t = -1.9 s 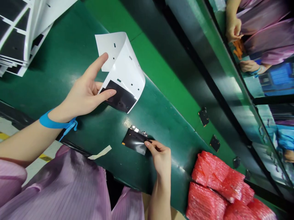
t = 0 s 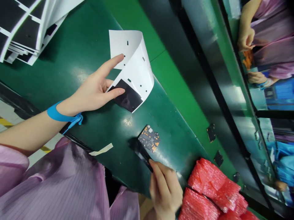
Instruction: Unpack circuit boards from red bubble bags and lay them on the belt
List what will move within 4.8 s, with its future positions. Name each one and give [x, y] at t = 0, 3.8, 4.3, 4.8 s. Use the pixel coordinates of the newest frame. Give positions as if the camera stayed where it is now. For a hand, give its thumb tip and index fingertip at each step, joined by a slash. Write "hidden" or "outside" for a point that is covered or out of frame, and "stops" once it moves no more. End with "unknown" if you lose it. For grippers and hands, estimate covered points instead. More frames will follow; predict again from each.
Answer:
black film sticker: [142, 153] [154, 126] [198, 94] [198, 94]
circuit board: [149, 139] [152, 125] [198, 94] [198, 94]
right hand: [158, 175]/[154, 166] [141, 134]/[159, 124] [208, 152]/[208, 144] [183, 161]/[186, 158]

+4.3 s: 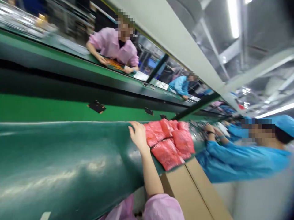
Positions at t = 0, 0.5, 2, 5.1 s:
red bubble bag: hidden [133, 138] [136, 147] hidden
right hand: [131, 128]/[129, 124] [134, 146]/[134, 142] [155, 140]/[153, 147] [162, 161]/[160, 157]

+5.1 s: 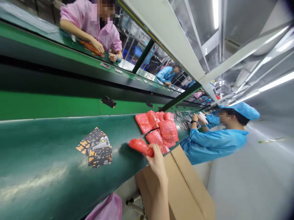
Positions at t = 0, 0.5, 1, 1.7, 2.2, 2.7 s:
red bubble bag with rubber band: [141, 147] [38, 193] [59, 181] [59, 181] [32, 181] [39, 182]
right hand: [146, 153]/[144, 149] [82, 179]/[66, 183] [97, 150]/[95, 152] [92, 145]/[94, 148] [83, 151]/[86, 154] [69, 157]/[66, 160]

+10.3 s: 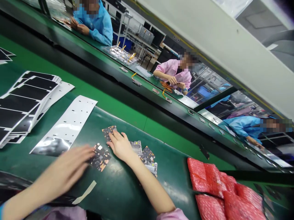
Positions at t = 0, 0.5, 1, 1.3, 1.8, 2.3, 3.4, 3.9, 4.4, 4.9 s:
circuit board: [109, 133] [122, 127] stops
circuit board: [119, 145] [108, 141] [113, 132] stops
circuit board: [136, 149] [131, 150] [123, 158] [118, 154] [96, 158] [103, 153] hidden [110, 140] stops
circuit board: hidden hidden [134, 149] [134, 149] [132, 148] [132, 159] [119, 148] stops
circuit board: [148, 155] [148, 155] [148, 155] [148, 155] hidden hidden [132, 133] [133, 132] [132, 134] [132, 134]
circuit board: hidden hidden hidden hidden hidden hidden [143, 159] [148, 148] [132, 149] [131, 149]
circuit board: hidden hidden hidden hidden hidden hidden hidden [147, 159] [150, 157] [153, 154]
right hand: [107, 143]/[107, 135] [130, 155]/[130, 136] [129, 159]/[125, 159] [127, 154]/[117, 151] [135, 156]/[130, 151] [140, 155]/[130, 155] [141, 144]/[141, 135] [151, 144]/[149, 145] [134, 144]/[133, 141] [154, 152]/[157, 154]

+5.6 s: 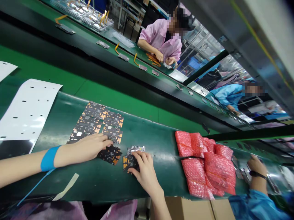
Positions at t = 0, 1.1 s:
circuit board: [130, 163] [130, 125]
right hand: [130, 167]/[131, 154] [134, 136]/[129, 126]

